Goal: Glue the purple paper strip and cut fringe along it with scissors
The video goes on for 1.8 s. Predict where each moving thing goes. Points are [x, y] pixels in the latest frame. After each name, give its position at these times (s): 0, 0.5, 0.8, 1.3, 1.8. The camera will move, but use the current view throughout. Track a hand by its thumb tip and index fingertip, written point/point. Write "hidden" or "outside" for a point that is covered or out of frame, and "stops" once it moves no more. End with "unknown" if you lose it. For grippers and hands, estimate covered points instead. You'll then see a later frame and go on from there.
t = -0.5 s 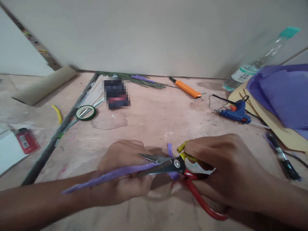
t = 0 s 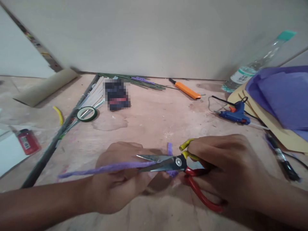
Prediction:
long purple paper strip: [110, 168] [113, 174] [111, 172] [115, 168] [114, 175]
left hand: [171, 178]/[167, 191] [170, 171]/[151, 188] [166, 172]/[162, 184] [171, 180]/[159, 190] [176, 189]/[164, 194]
right hand: [179, 161]/[202, 173] [181, 164]/[203, 175] [182, 161]/[208, 178] [177, 172]/[196, 175] [180, 171]/[193, 175]

